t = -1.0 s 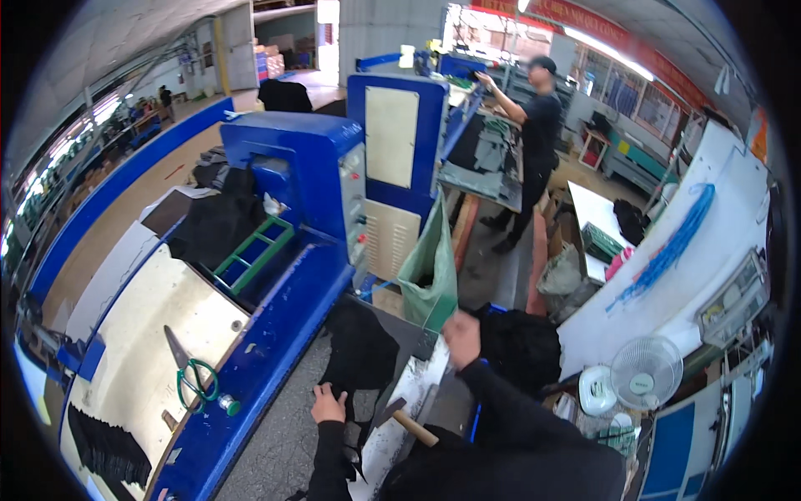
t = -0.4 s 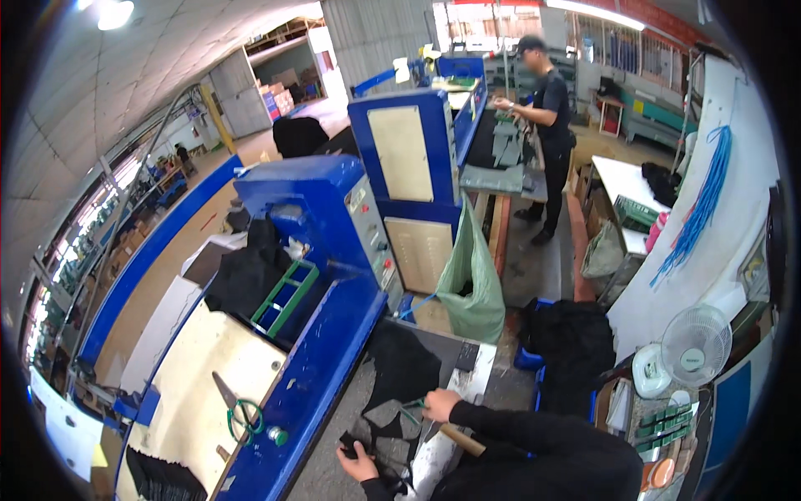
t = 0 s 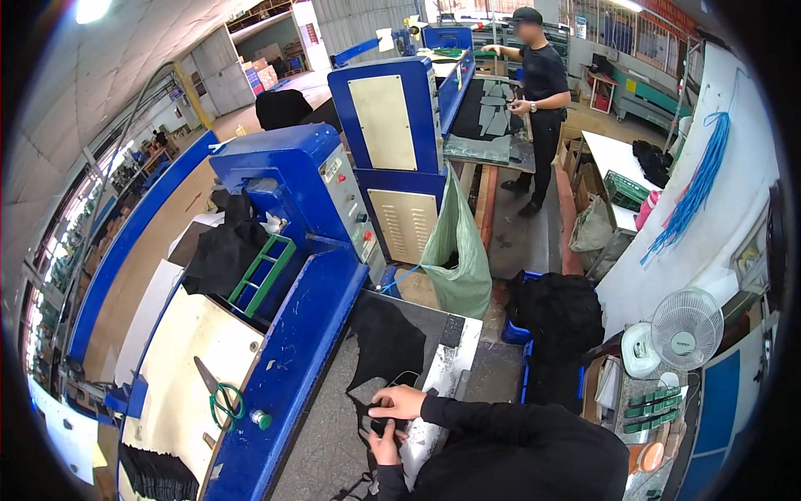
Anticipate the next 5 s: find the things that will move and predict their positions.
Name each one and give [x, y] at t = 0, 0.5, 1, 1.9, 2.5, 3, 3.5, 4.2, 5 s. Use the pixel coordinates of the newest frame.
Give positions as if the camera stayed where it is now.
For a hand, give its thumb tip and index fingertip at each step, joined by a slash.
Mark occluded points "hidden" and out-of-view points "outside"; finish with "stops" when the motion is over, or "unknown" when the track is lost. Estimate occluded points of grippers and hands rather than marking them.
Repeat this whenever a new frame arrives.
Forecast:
small bunch of cut black fabric pieces: [379, 426] [400, 420] [415, 396] [425, 405] [439, 402] [445, 393] [420, 430] [147, 480] hidden
left hand: [391, 420]/[390, 418] [381, 405]/[397, 386] [374, 374]/[411, 353] [419, 392]/[430, 376] [414, 376]/[444, 376] [441, 375]/[447, 381] [427, 428]/[417, 417] [146, 499]/outside [135, 470]/[123, 472]
right hand: [371, 411]/[379, 406] [427, 346]/[436, 348] [419, 389]/[416, 380] [420, 394]/[427, 390] [432, 384]/[425, 375] [436, 371]/[434, 370] [414, 418]/[413, 414] [129, 454]/[132, 451] [142, 453]/[147, 452]

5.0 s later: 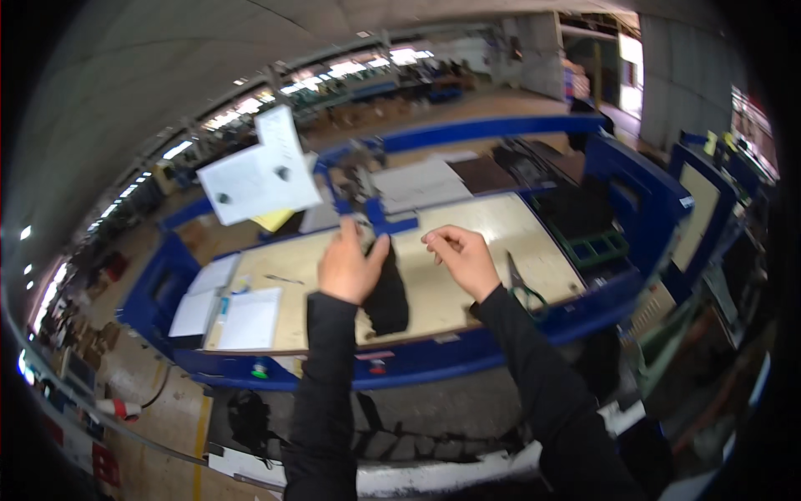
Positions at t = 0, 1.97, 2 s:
left hand: [383, 241]/[356, 229] [584, 397]/[584, 386] [585, 394]/[584, 383]
right hand: [429, 239]/[425, 243] [604, 385]/[609, 372] [605, 386]/[610, 374]

